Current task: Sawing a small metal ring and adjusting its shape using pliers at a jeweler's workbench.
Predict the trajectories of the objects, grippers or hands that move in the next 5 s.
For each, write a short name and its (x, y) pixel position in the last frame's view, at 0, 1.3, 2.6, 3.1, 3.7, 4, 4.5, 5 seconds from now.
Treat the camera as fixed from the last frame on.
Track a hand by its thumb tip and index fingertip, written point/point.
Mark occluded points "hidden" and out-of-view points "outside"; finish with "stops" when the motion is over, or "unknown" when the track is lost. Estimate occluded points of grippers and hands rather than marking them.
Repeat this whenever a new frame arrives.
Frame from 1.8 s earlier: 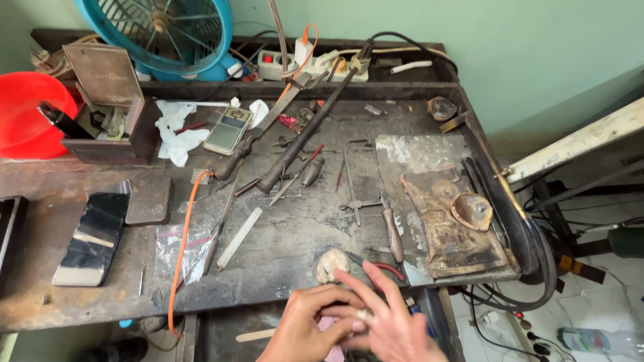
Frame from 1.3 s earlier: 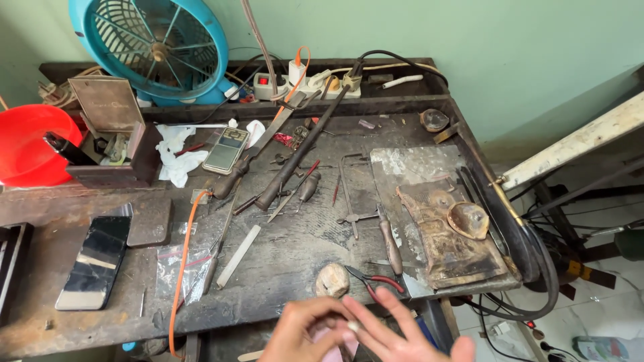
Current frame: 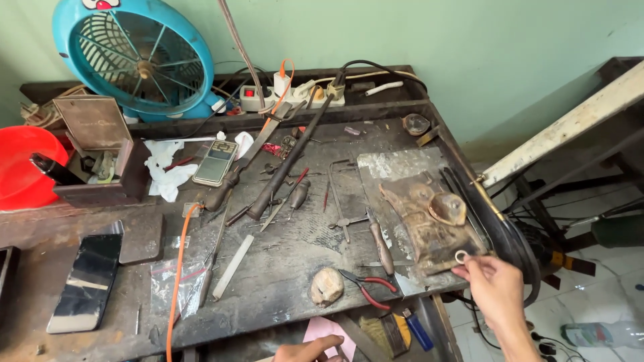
small metal ring: (461, 256) (436, 229) stops
scorched soldering board: (431, 223) (421, 197) stops
small crucible dish: (448, 208) (429, 175) stops
white sanding stick: (232, 266) (232, 266) (232, 266) (232, 266) (232, 266) (232, 266) (266, 269) (301, 279)
zip bag of shiny bits: (191, 287) (191, 287) (191, 287) (191, 287) (191, 287) (191, 287) (191, 287) (209, 283)
slender metal file: (214, 253) (214, 253) (214, 253) (214, 253) (214, 253) (214, 253) (214, 253) (221, 242)
right hand: (466, 264)/(463, 259) (440, 236)/(441, 230) (440, 235)/(443, 228) (443, 244)/(448, 231) (356, 354)/(354, 317) outside/(319, 347) (352, 360)/(340, 338) outside/(331, 342)

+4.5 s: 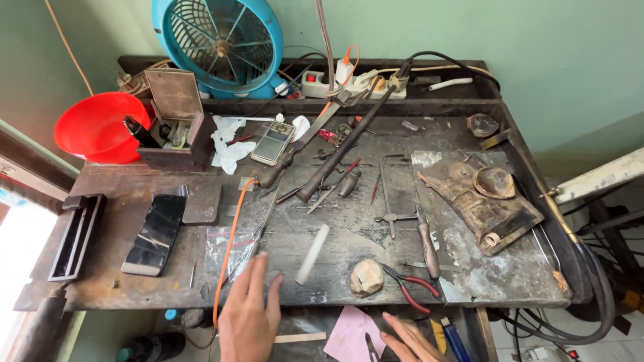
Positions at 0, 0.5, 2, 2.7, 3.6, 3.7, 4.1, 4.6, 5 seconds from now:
white sanding stick: (313, 253) (346, 269) (346, 269) (346, 269) (333, 264) (326, 264) (321, 266) (318, 267) (315, 266)
zip bag of shiny bits: (240, 253) (260, 257) (294, 268) (296, 270) (288, 272) stops
clear zip bag: (216, 248) (216, 248) (216, 248) (216, 248) (216, 248) (216, 248) (190, 249) (185, 242) (191, 243)
slender metal file: (267, 221) (277, 221) (287, 222) stops
metal tweezers: hidden (243, 253) (240, 250) (236, 257) (252, 248) (252, 248) (252, 248) (256, 250) (261, 248)
left hand: (280, 277)/(264, 255) (291, 293)/(279, 265) (283, 269)/(272, 241) (285, 248)/(287, 223) (238, 295)/(245, 282) (191, 285)/(208, 263) (167, 298)/(200, 261) (191, 281)/(229, 277) (183, 268)/(211, 239)
right hand: (386, 359)/(376, 335) (376, 360)/(366, 337) outside/(349, 348) outside/(352, 349) (327, 315)/(327, 294) (327, 317)/(325, 297) (324, 322)/(323, 297) (325, 316)/(325, 300) (325, 315)/(326, 300)

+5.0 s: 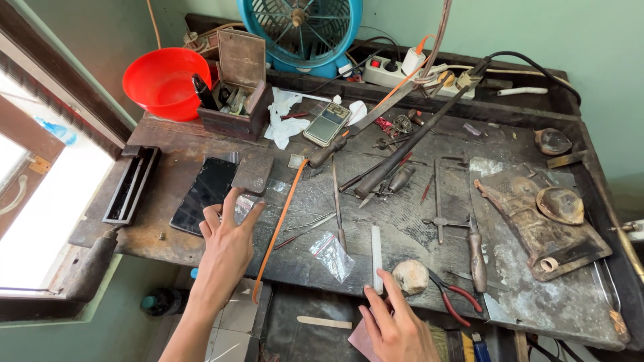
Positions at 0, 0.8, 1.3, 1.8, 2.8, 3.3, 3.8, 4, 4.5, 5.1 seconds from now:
white sanding stick: (376, 257) (357, 267) (373, 258) (377, 252) stops
zip bag of shiny bits: (332, 256) (332, 256) (293, 260) (291, 261) (290, 261) (290, 262) (290, 262) (290, 262) (311, 265) (351, 264)
long tapered ring mandrel: (409, 145) (409, 145) (409, 145) (412, 143) (434, 161) (422, 138) (426, 148) (430, 143) (421, 148) (421, 148)
left hand: (232, 233)/(261, 209) (331, 275)/(339, 251) (323, 282)/(314, 264) (347, 295)/(342, 280) (342, 277)/(323, 242) (370, 299)/(356, 255) (354, 318)/(342, 275) (358, 338)/(373, 318) (329, 306)/(325, 280) (344, 278)/(339, 256)
right hand: (364, 306)/(366, 292) (362, 309)/(357, 297) (383, 292)/(376, 281) (400, 203)/(365, 179) (428, 219)/(410, 212) (392, 177)/(377, 171) (402, 192)/(394, 185) (396, 178)/(363, 161) (396, 209)/(382, 194) (415, 243)/(405, 230)

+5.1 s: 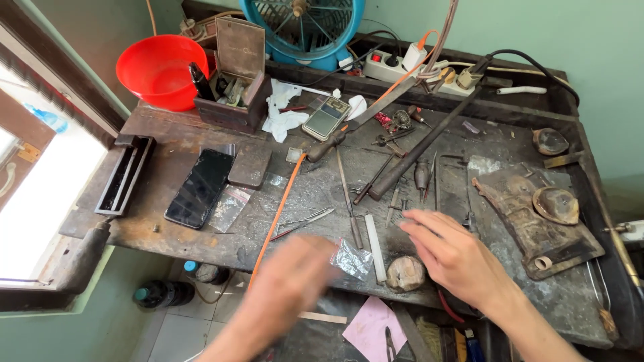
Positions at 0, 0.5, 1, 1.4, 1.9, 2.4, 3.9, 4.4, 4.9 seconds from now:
clear zip bag: (228, 208) (228, 208) (228, 208) (228, 208) (228, 208) (228, 208) (228, 208) (223, 206) (216, 204)
dark rectangular block: (250, 166) (254, 166) (249, 123) (262, 154) stops
black smartphone: (199, 188) (199, 188) (199, 188) (199, 188) (195, 185) (194, 188) (199, 171) (194, 176) (194, 176)
left hand: (342, 273)/(337, 251) (246, 199)/(260, 140) (249, 154)/(264, 106) (257, 177)/(275, 136) (224, 206)/(180, 178) (215, 209)/(182, 175) (224, 207)/(200, 149) (256, 209)/(268, 189) (236, 213)/(259, 191)
right hand: (413, 239)/(403, 225) (417, 273)/(406, 262) (418, 280)/(409, 266) (417, 285)/(408, 270) (408, 291)/(397, 276) (413, 294)/(405, 280) (421, 297)/(413, 283) (433, 308)/(425, 294) (430, 294)/(425, 283)

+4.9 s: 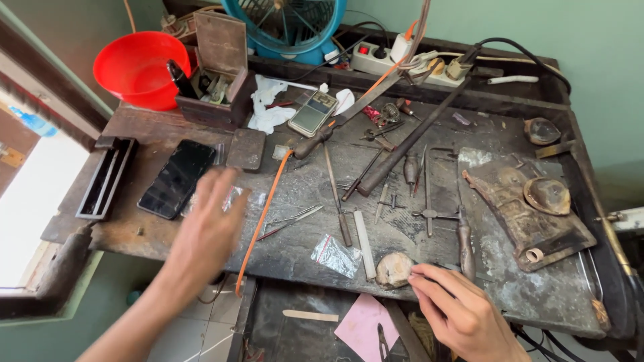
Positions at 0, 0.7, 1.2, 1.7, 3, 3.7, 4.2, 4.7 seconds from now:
small red-striped zip bag: (247, 199) (237, 210) stops
pocket digital scale: (312, 114) (312, 114) (312, 114) (312, 114) (312, 114) (312, 114) (320, 111) (287, 68)
left hand: (219, 213)/(242, 189) (318, 276)/(313, 243) (246, 179)/(230, 147) (254, 173)/(226, 130) (209, 176)/(223, 129) (264, 130)/(301, 106) (314, 124)/(315, 98) (276, 91)/(265, 82)
right hand: (417, 291)/(413, 280) (408, 273)/(397, 250) (451, 314)/(436, 301) (453, 325)/(438, 303) (449, 321)/(439, 304) (459, 326)/(443, 305) (461, 332)/(446, 312) (465, 330)/(451, 309)

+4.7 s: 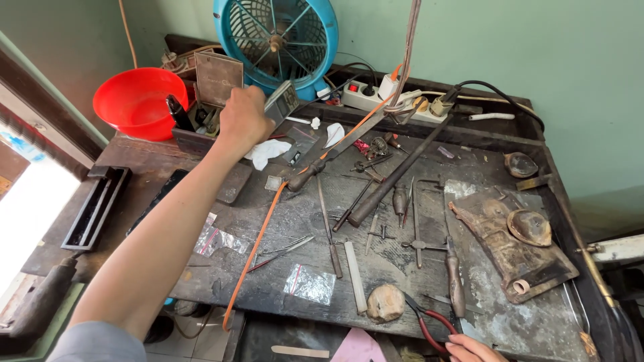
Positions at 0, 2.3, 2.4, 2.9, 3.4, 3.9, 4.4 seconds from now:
pocket digital scale: (280, 105) (277, 134) stops
pink paper square: (358, 347) (358, 347) (358, 347) (358, 347) (358, 347) outside outside
left hand: (269, 125)/(258, 117) outside/(291, 347) outside/(290, 344) outside outside outside outside
right hand: outside/(442, 343) outside outside outside outside outside outside

